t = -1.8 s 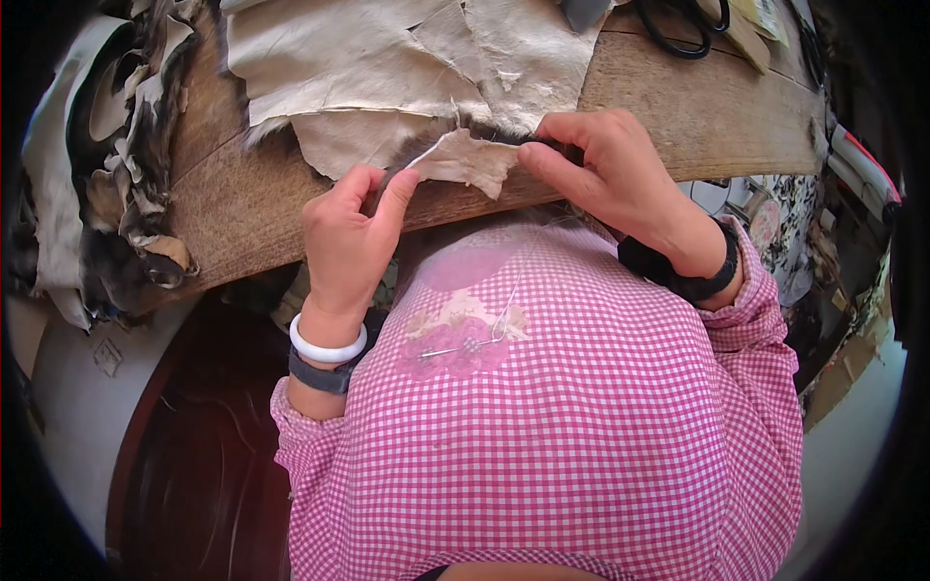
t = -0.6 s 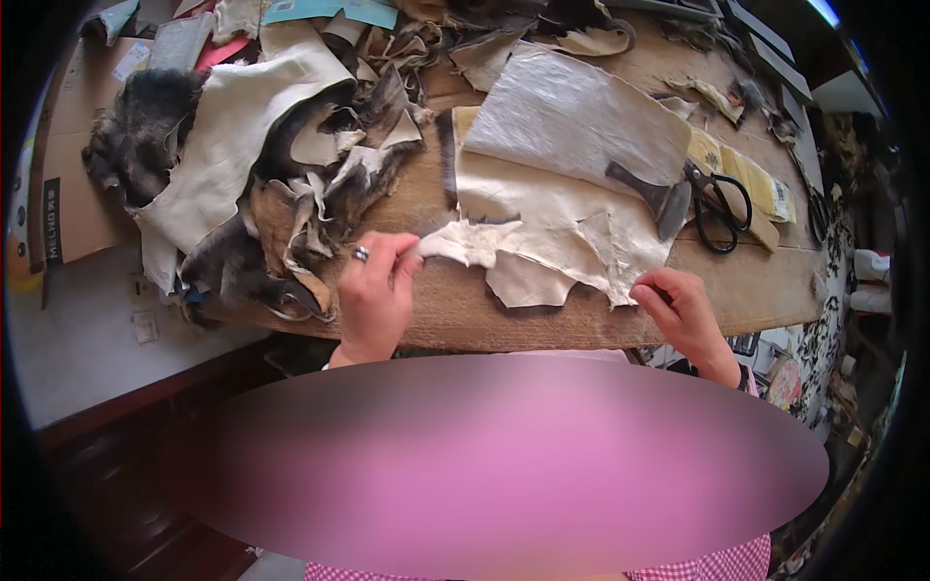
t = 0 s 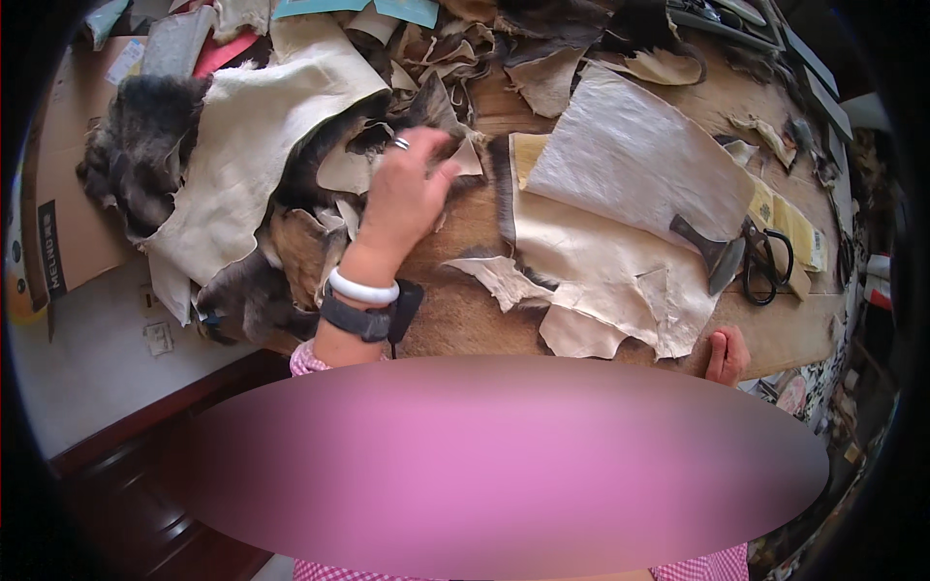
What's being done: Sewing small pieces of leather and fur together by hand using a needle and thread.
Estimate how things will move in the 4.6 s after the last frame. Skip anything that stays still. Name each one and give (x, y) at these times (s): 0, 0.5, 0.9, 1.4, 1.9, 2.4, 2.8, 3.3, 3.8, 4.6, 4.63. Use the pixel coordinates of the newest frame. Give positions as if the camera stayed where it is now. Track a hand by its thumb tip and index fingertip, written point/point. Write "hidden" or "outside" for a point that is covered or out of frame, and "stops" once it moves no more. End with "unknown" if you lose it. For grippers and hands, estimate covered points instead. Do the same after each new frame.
grey-brown pelt piece with cream corner: (440, 123) (440, 123) (440, 123) (440, 123) (445, 145) (427, 118) (411, 90) (411, 90) (411, 90) hidden hidden
dark short-haired hide piece: (548, 73) (548, 73) (548, 73) (548, 73) (548, 73) (548, 73) (549, 70) (531, 73) (555, 95) stops
left hand: (453, 172)/(441, 138) (433, 133)/(424, 126) (429, 138)/(417, 122) (425, 134)/(419, 122) (420, 135)/(411, 120) (401, 102)/(387, 77) (524, 81)/(518, 52) (462, 90)/(473, 60) (555, 54)/(552, 34) (507, 8)/outside (501, 10)/outside

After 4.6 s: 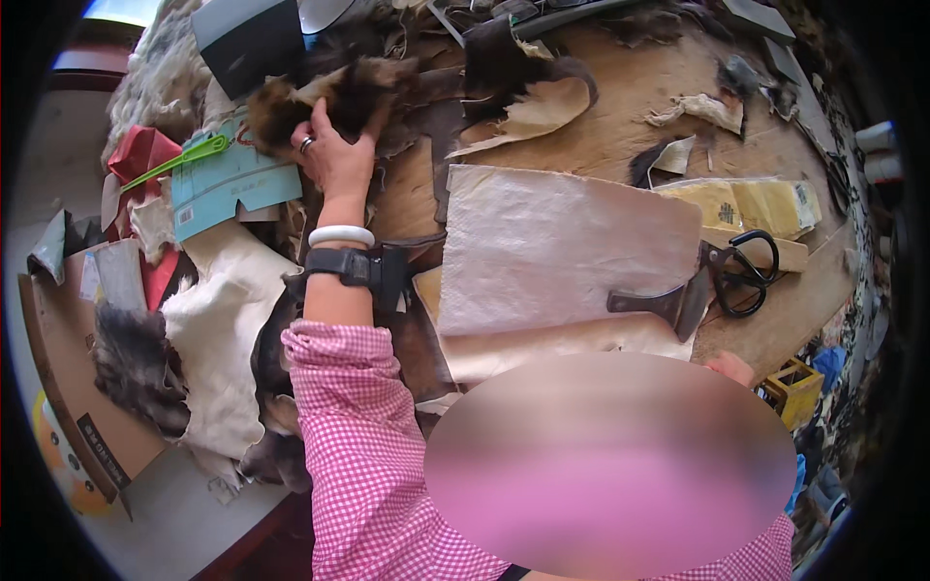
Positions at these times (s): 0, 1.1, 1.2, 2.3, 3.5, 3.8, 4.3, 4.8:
fluffy brown and tan fur piece: (325, 99) (277, 129) (280, 127) (323, 125) stops
grizzled grey fur patch: hidden (366, 132) (364, 130) (474, 246) (473, 195) stops
black fur patch with tan edge: hidden hidden hidden hidden (391, 79) (371, 82) (419, 236) (557, 511)
left hand: (366, 121)/(343, 108) (373, 140)/(367, 135) (371, 140)/(365, 136) (452, 214)/(405, 203) (384, 91)/(373, 84) (350, 103)/(335, 89) (424, 256)/(361, 217) (560, 484)/(519, 527)

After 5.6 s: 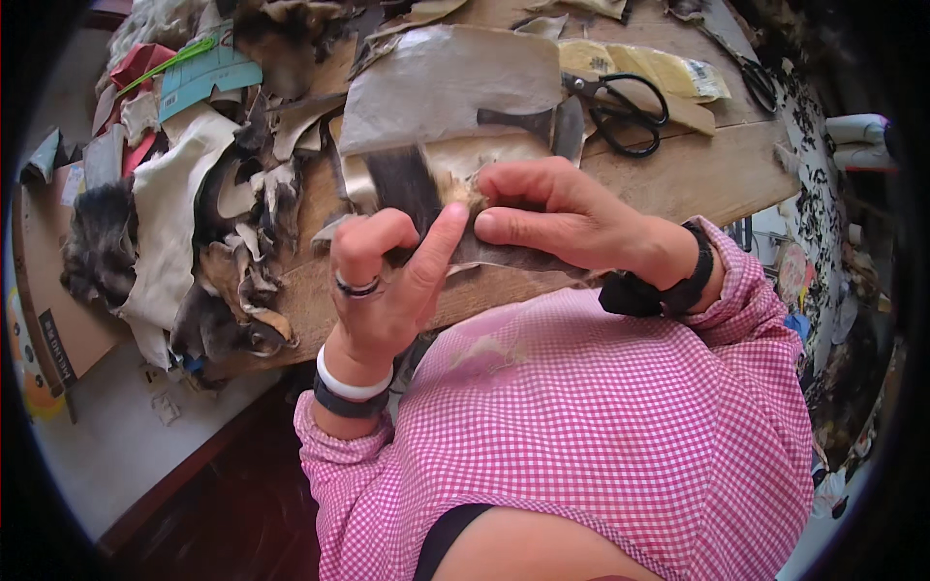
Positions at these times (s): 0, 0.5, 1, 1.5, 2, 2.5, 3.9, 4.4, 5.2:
small ragged cream hide scrap: (333, 228) (333, 228) (333, 228) (333, 228) (333, 228) (333, 228) hidden hidden (329, 201)
black fur patch with tan edge: (433, 200) (262, 122) (308, 85) (308, 85) hidden hidden hidden hidden hidden
long brown and white fur strip: (417, 13) (417, 13) (426, 3) outside (360, 44) (353, 55) (379, 222) (413, 314) (500, 265)
left hand: (429, 247)/(445, 222) (263, 156)/(252, 124) (327, 154)/(311, 111) (359, 112)/(344, 82) (341, 52)/(343, 39) (264, 90)/(283, 74) (287, 238)/(289, 213) (325, 259)/(351, 228) (348, 243)/(325, 221)
right hand: (478, 242)/(483, 238) (554, 157)/(551, 152) (469, 24)/(462, 15) outside (435, 60)/(408, 29) (434, 29)/(437, 11) (508, 248)/(459, 249) (410, 289)/(366, 312) (535, 233)/(494, 210)

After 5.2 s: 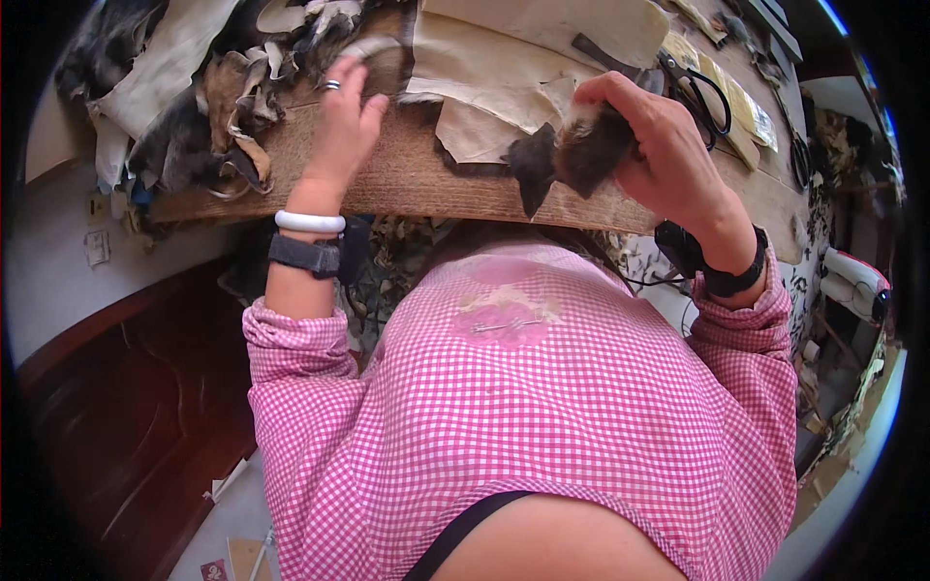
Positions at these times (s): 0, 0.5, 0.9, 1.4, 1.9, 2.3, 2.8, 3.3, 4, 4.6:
long brown and white fur strip: (581, 148) (505, 125) (492, 143) (468, 170) (422, 186) (413, 167) (411, 145) (416, 134) (419, 135) (405, 125)
left hand: (380, 100)/(367, 68) (501, 141)/(495, 91) (435, 132)/(431, 152) (415, 148)/(402, 171) (359, 157)/(349, 164) (361, 124)/(347, 120) (372, 87)/(357, 80) (401, 70)/(389, 57) (403, 106)/(412, 80) (413, 163)/(430, 137)
right hand: (608, 147)/(588, 101) (534, 128)/(527, 91) (542, 137)/(546, 152) (541, 176)/(547, 200) (497, 208)/(502, 207) (473, 204)/(489, 212) (460, 203)/(480, 218) (447, 212)/(472, 229) (490, 220)/(492, 219) (790, 322)/(775, 346)

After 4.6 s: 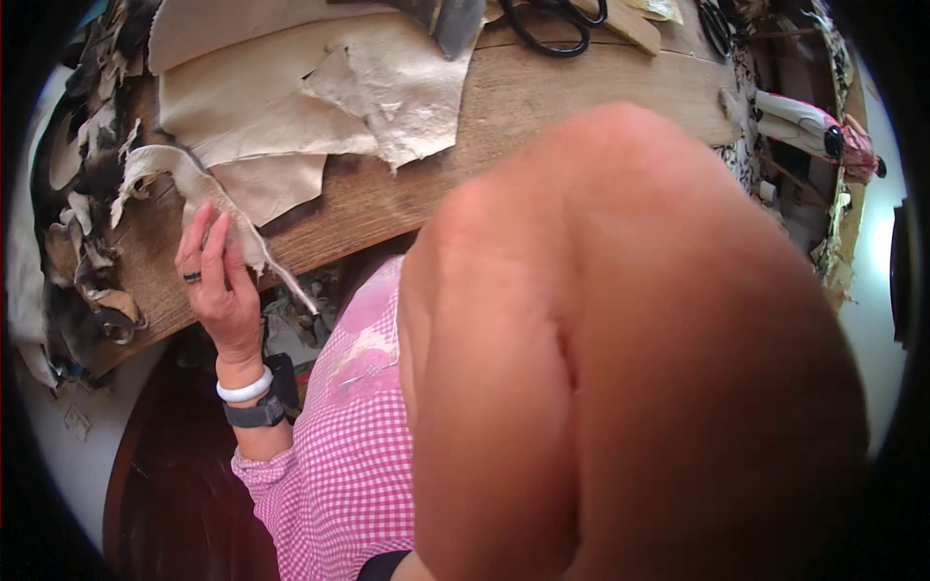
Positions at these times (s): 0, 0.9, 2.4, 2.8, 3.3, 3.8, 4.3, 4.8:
triangular black fur scrap with cream backing: hidden hidden hidden outside outside outside (333, 64) (304, 197)
left hand: (228, 242)/(225, 212) (228, 236)/(229, 212) (224, 242)/(217, 245) (225, 250)/(218, 249) (221, 254)/(216, 252) (217, 248)/(212, 245) (218, 224)/(170, 203) (268, 216)/(256, 193)
right hand: (694, 486)/(638, 545) (718, 485)/(652, 560) outside unknown

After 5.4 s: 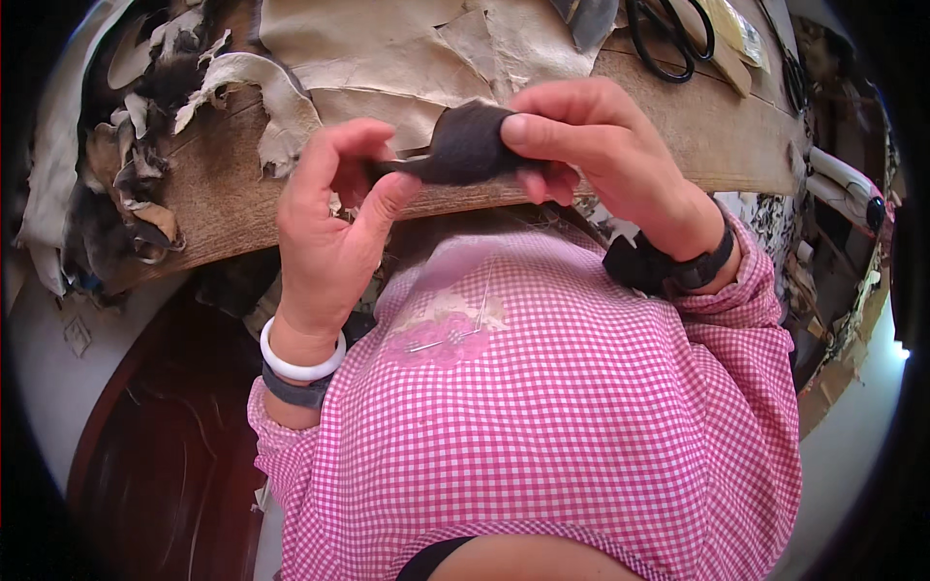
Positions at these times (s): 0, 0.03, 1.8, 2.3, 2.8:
long brown and white fur strip: (283, 105) (283, 105) (283, 105) (292, 126) (229, 136)
triangular black fur scrap with cream backing: (468, 145) (472, 142) (368, 154) (374, 174) (333, 178)
left hand: (416, 181)/(394, 158) (413, 178)/(387, 152) (322, 142)/(324, 146) (283, 157)/(260, 142) (292, 158)/(284, 144)
right hand: (506, 134)/(506, 162) (512, 136)/(510, 162) (398, 155)/(378, 130) (366, 155)/(357, 138) (316, 152)/(319, 150)

